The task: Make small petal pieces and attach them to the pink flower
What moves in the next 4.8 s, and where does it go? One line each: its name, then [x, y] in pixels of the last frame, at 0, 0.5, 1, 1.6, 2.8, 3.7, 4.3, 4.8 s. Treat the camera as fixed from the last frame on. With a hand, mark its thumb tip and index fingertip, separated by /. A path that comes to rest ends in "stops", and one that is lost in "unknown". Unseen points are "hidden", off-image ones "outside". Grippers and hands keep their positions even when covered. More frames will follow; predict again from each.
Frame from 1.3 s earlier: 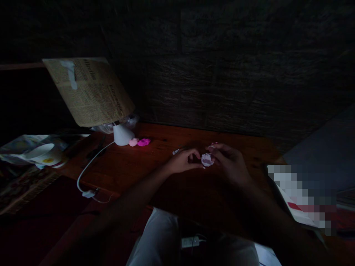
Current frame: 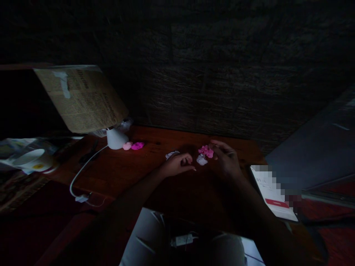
left hand: [195, 169]/[190, 164] [205, 168]/[202, 149] [202, 164]/[202, 154] [197, 167]/[202, 152] [195, 167]/[195, 155] [195, 160]/[195, 159] stops
right hand: [209, 146]/[209, 142] [214, 143]/[214, 142] [215, 143]/[214, 142] [207, 147]/[205, 147] [208, 151]/[203, 148] [198, 166]/[197, 150] [195, 167]/[192, 151] [195, 167]/[193, 151]

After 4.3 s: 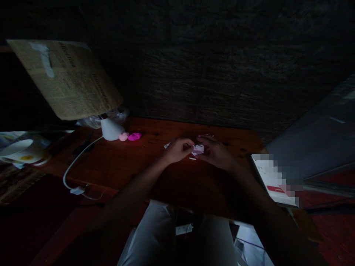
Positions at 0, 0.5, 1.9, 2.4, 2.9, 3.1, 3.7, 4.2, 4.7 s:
left hand: [193, 148]/[195, 148] [193, 149]/[196, 147] [200, 155]/[199, 137] [202, 155]/[201, 137] [200, 147]/[196, 136] [194, 142]/[192, 140] [204, 138]/[201, 133] [203, 140]/[202, 134] [200, 143]/[201, 135]
right hand: [196, 156]/[193, 140] [195, 156]/[193, 140] [199, 152]/[196, 137] [212, 137]/[212, 130] [218, 134]/[214, 131] [214, 135]/[211, 133] [209, 141]/[209, 136] stops

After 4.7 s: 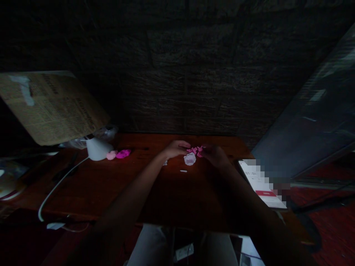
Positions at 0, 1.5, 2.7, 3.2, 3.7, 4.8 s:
small translucent pale pink cup: [190, 159] [190, 159] [190, 159] [190, 159] [190, 159] [200, 160]

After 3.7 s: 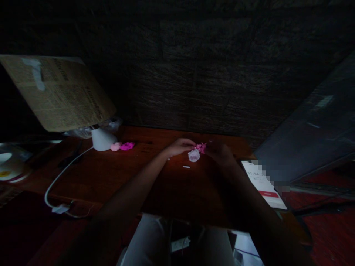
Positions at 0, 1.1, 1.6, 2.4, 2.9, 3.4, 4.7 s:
small translucent pale pink cup: [194, 156] [203, 158] [208, 154] [207, 158] [207, 161] [207, 158] [207, 158]
left hand: [195, 150]/[197, 147] [197, 154]/[197, 149] [196, 157]/[197, 147] [193, 155]/[196, 145] [192, 156]/[197, 148] [196, 152]/[195, 145] [197, 154]/[198, 146]

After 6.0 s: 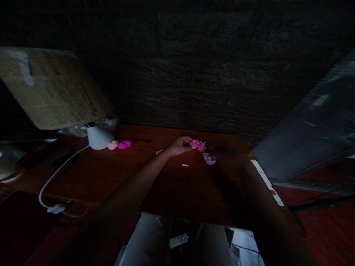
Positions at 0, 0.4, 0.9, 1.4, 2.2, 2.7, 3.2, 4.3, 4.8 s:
small translucent pale pink cup: [210, 158] [209, 157] [209, 156] [204, 153] [200, 152] [204, 153] [212, 150] [213, 144] [213, 144]
left hand: [194, 151]/[195, 143] [193, 148]/[192, 142] [195, 150]/[194, 143] [195, 151]/[194, 142] [194, 151]/[194, 144] [194, 151]/[193, 143] [195, 151]/[193, 142] [193, 149]/[191, 151] [192, 152]/[191, 155]
right hand: [209, 154]/[209, 152] [209, 154]/[209, 153] [210, 154]/[209, 152] [205, 151]/[205, 149] [202, 151]/[203, 149] [205, 151]/[205, 150] [212, 149]/[214, 152] [216, 146]/[213, 149] [218, 144]/[217, 149]

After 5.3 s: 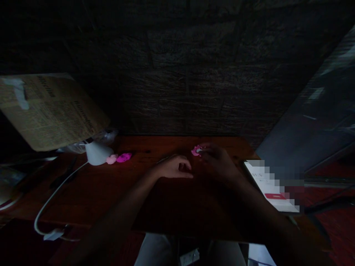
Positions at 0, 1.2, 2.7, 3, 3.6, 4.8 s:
small pale clay petal: [199, 150] [195, 157] [195, 154] stops
left hand: [193, 178]/[191, 172] [190, 179]/[190, 176] [195, 159]/[195, 153] [195, 159]/[195, 154] [194, 156]/[193, 154] [194, 156]/[194, 154]
right hand: [199, 152]/[199, 147] [194, 158]/[191, 155] [195, 153]/[195, 153] [194, 153]/[194, 152] [194, 155]/[194, 151] [192, 157]/[191, 153]

